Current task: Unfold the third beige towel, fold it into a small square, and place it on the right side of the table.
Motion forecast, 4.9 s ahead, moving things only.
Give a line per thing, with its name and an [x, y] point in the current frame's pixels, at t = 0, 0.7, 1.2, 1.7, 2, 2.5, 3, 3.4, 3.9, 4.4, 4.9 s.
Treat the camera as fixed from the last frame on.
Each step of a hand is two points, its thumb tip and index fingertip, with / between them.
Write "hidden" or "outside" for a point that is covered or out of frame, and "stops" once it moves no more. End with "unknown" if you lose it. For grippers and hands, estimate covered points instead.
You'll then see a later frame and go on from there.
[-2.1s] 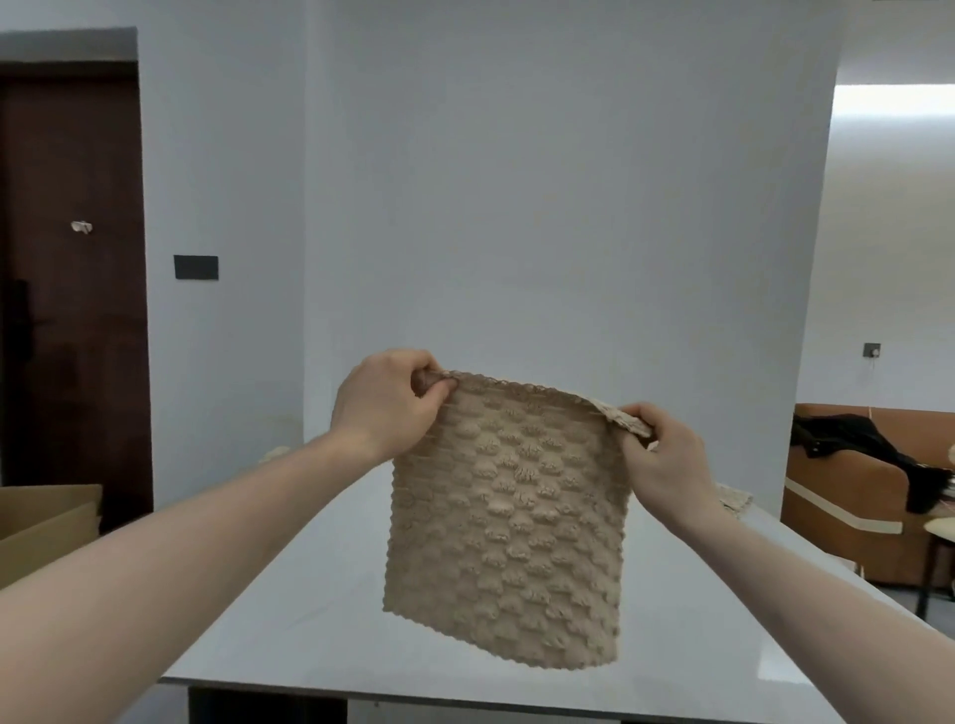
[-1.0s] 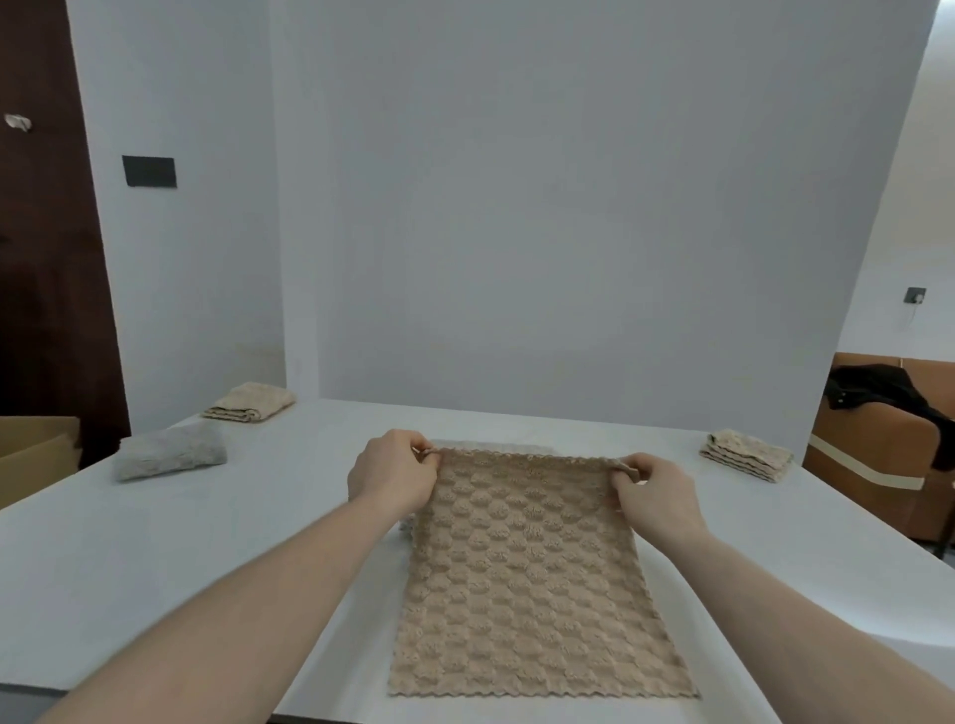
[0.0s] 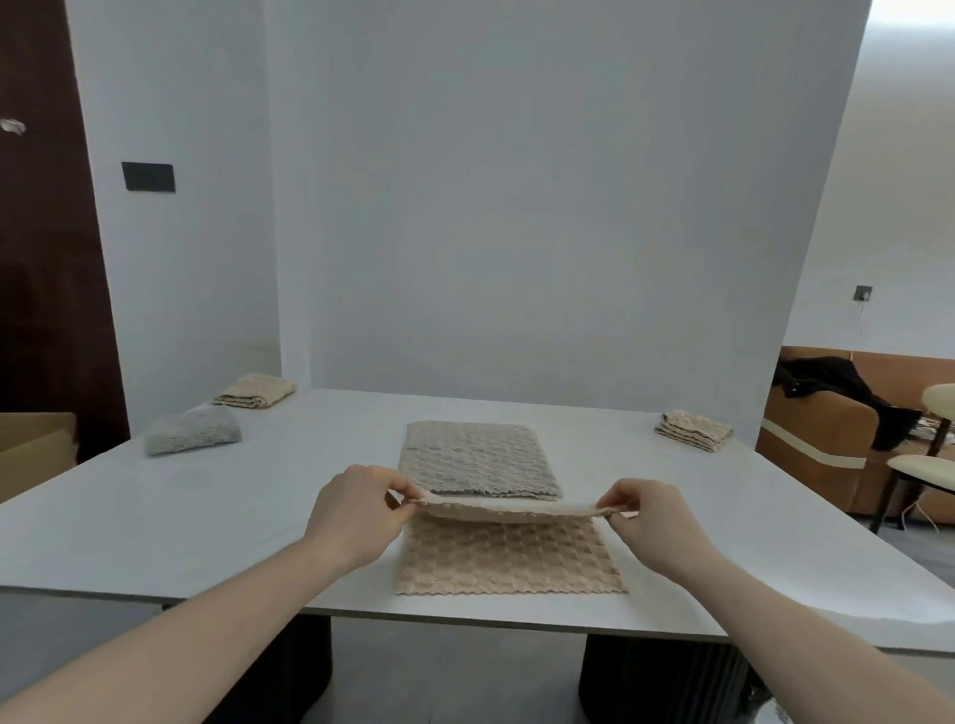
beige textured towel: [510, 545] [506, 550] [518, 544] [518, 544] [518, 544] [518, 544] [495, 545] [499, 533] [474, 532] [460, 535] [457, 538]
left hand: [423, 498]/[420, 506] [426, 571]/[409, 573] [474, 533]/[466, 535] [544, 554]/[527, 508] [540, 556]/[527, 510] [475, 529]/[453, 495] [448, 523]/[424, 494] [434, 523]/[425, 494] [419, 517]/[425, 508] [445, 513]/[435, 523] [423, 523]/[405, 529]
right hand: [616, 517]/[600, 516] [625, 583]/[605, 585] [596, 530]/[582, 535] [549, 535]/[558, 502] [552, 533]/[567, 499] [559, 527]/[596, 500] [574, 525]/[582, 535] [574, 483]/[588, 474] [490, 464]/[508, 451] [477, 507]/[469, 485] [482, 537]/[484, 511]

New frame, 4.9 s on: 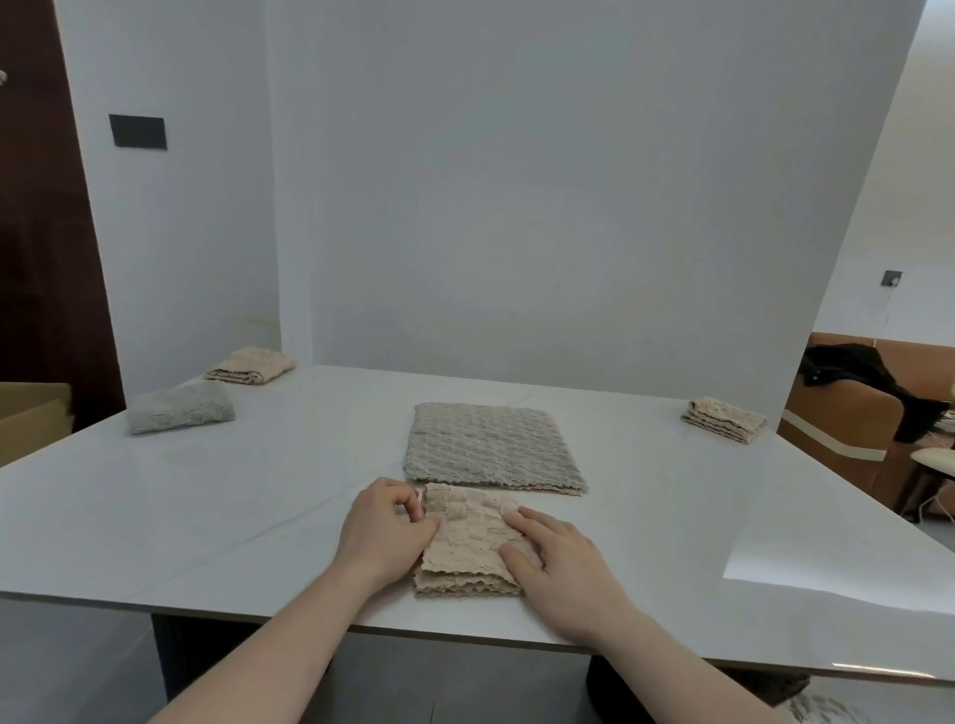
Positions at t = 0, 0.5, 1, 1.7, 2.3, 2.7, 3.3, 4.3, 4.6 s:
beige textured towel: [475, 540] [483, 541] [483, 541] [479, 541] [478, 549] [521, 416] [561, 376] [826, 396] [845, 414]
left hand: [436, 521]/[415, 529] [457, 538]/[469, 468] [468, 529]/[460, 488] [453, 519]/[430, 509] [450, 529]/[444, 536] [486, 364]/[471, 403] [513, 325]/[495, 336] [794, 348]/[799, 358] [817, 366]/[811, 373]
right hand: [504, 541]/[505, 509] [505, 545]/[510, 491] [501, 549]/[507, 503] [516, 538]/[529, 510] [514, 544]/[514, 536] [573, 413]/[581, 423] [624, 361]/[613, 362] [921, 357]/[918, 363] [931, 376]/[933, 383]

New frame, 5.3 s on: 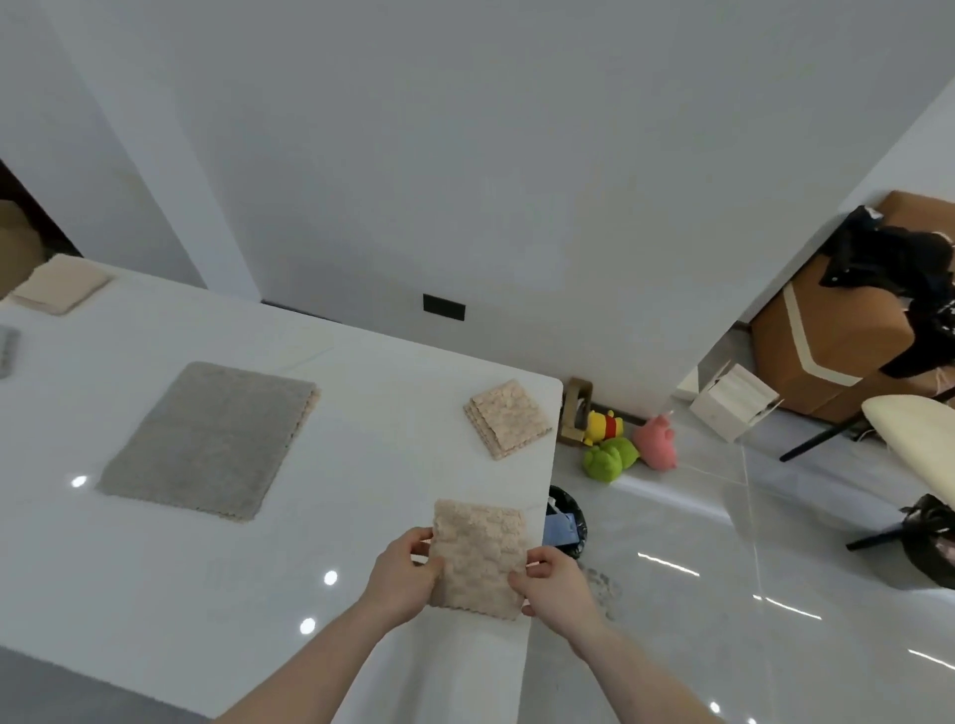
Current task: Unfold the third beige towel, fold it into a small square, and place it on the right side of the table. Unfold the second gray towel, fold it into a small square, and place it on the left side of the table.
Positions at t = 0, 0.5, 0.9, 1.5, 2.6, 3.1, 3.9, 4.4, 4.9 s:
beige textured towel: [479, 558] [502, 537] stops
left hand: [439, 553]/[443, 534] [494, 554]/[474, 531] [462, 591]/[438, 553] [337, 577]/[335, 539] [6, 693]/[25, 641] outside/[20, 496] [28, 513]/[67, 477] [109, 493]/[130, 469] [108, 492]/[132, 476]
right hand: [512, 579]/[520, 572] [541, 529]/[541, 524] [541, 550]/[535, 518] [424, 554]/[422, 514] [177, 635]/[188, 579] [112, 538]/[132, 497] [143, 533]/[171, 497] [202, 518]/[218, 494] [211, 514]/[206, 502]

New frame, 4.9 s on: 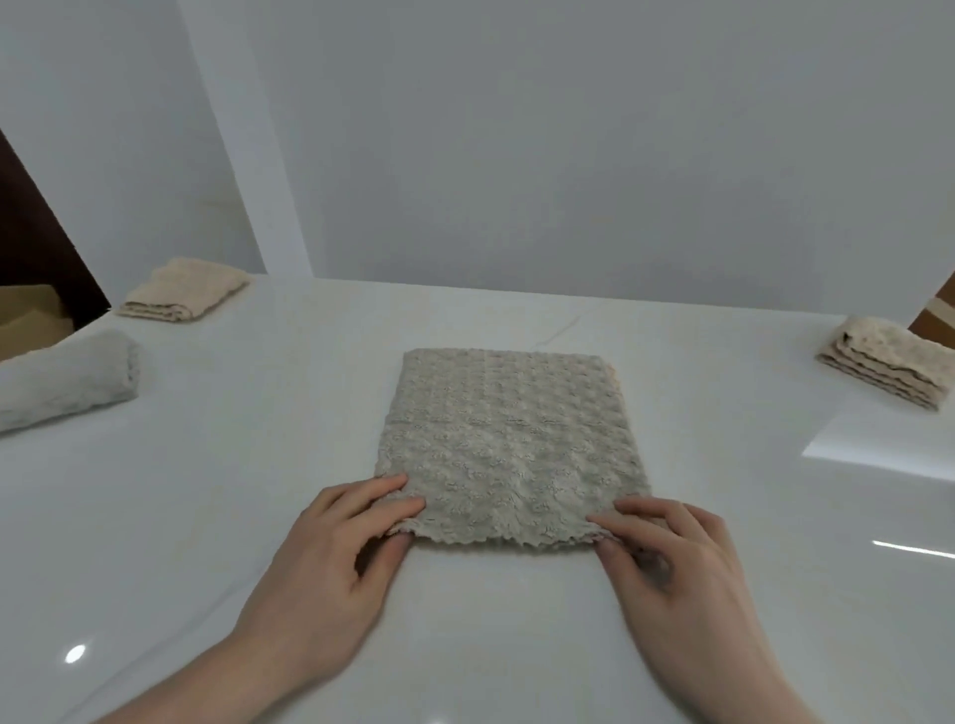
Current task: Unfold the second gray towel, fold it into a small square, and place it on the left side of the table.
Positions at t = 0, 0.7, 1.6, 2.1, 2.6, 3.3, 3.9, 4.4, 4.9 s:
gray textured towel: [507, 445] [503, 438] [512, 436] [539, 383] [514, 662] outside [533, 608] [525, 664] outside
left hand: [406, 533]/[427, 502] [383, 511]/[396, 516] [377, 453]/[387, 451] [361, 315]/[390, 303] unknown
right hand: [598, 552]/[588, 527] [623, 538]/[617, 541] [620, 543]/[615, 551] [733, 410]/[707, 425] unknown

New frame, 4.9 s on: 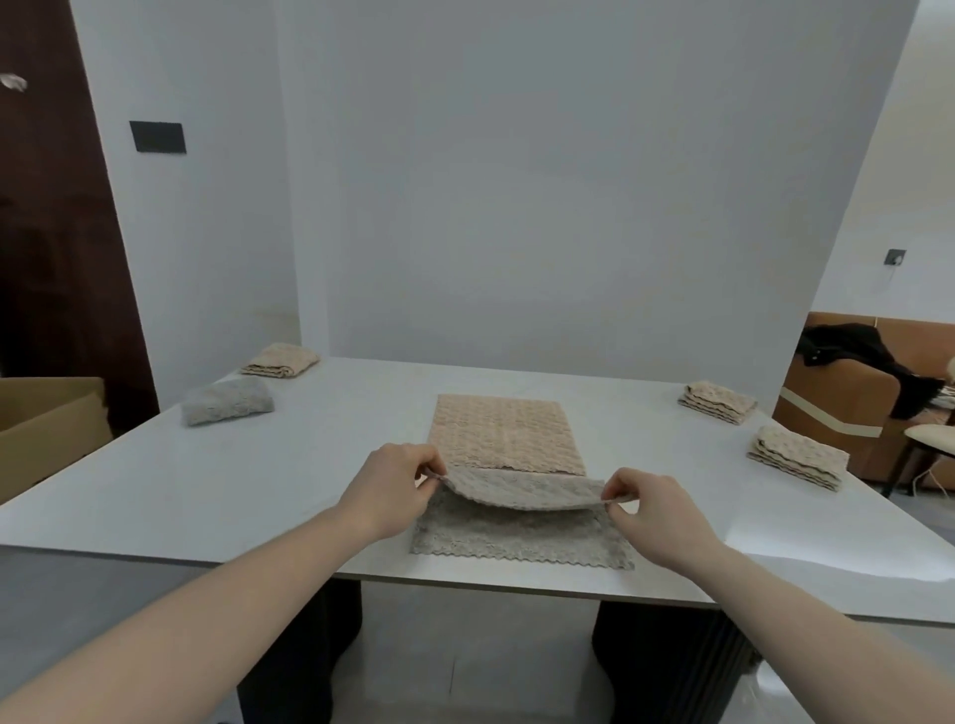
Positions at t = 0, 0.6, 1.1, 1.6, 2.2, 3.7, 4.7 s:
gray textured towel: [522, 517] [521, 518] [535, 512] [535, 512] [535, 512] [498, 498] [473, 503]
left hand: [434, 478]/[444, 476] [436, 530]/[433, 531] [532, 496]/[526, 469] [558, 510]/[541, 470] [509, 508]/[490, 468] [446, 490]/[431, 467] [449, 485]/[433, 493]
right hand: [614, 508]/[607, 507] [617, 564]/[613, 564] [582, 502]/[600, 478] [581, 491]/[605, 467] [586, 495]/[605, 484] [539, 438]/[558, 417] [500, 498]/[502, 476]

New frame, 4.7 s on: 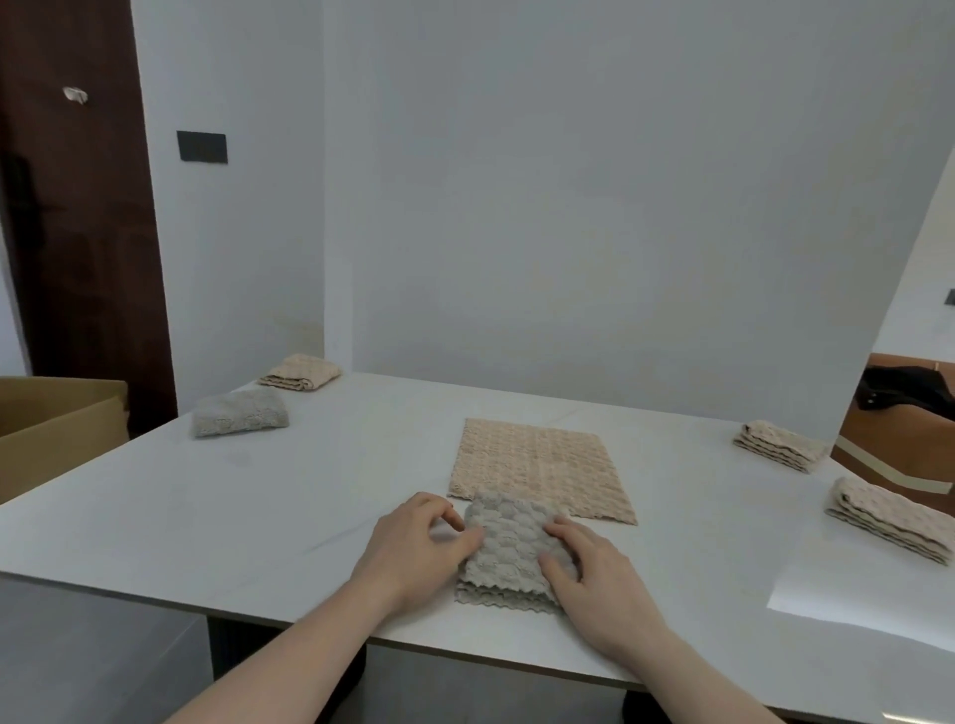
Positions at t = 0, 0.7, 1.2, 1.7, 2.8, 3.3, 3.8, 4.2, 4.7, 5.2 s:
gray textured towel: [510, 552] [520, 552] [518, 546] [522, 552] [460, 384] [259, 390] [179, 417] [123, 419] [88, 412] [105, 408]
left hand: [483, 529]/[462, 536] [457, 527]/[444, 545] [493, 548]/[461, 549] [497, 548]/[476, 549] [410, 386]/[396, 387] [208, 388]/[213, 387] [146, 399]/[154, 405] [105, 402]/[113, 405] [38, 437]/[40, 432] [102, 407]/[102, 411]
right hand: [543, 549]/[543, 520] [556, 538]/[560, 514] [551, 544]/[565, 509] [553, 551]/[565, 525] [493, 367]/[485, 373] [296, 387]/[308, 404] [207, 417]/[224, 435] [144, 432]/[160, 446] [148, 408]/[154, 420] [195, 423]/[225, 428]

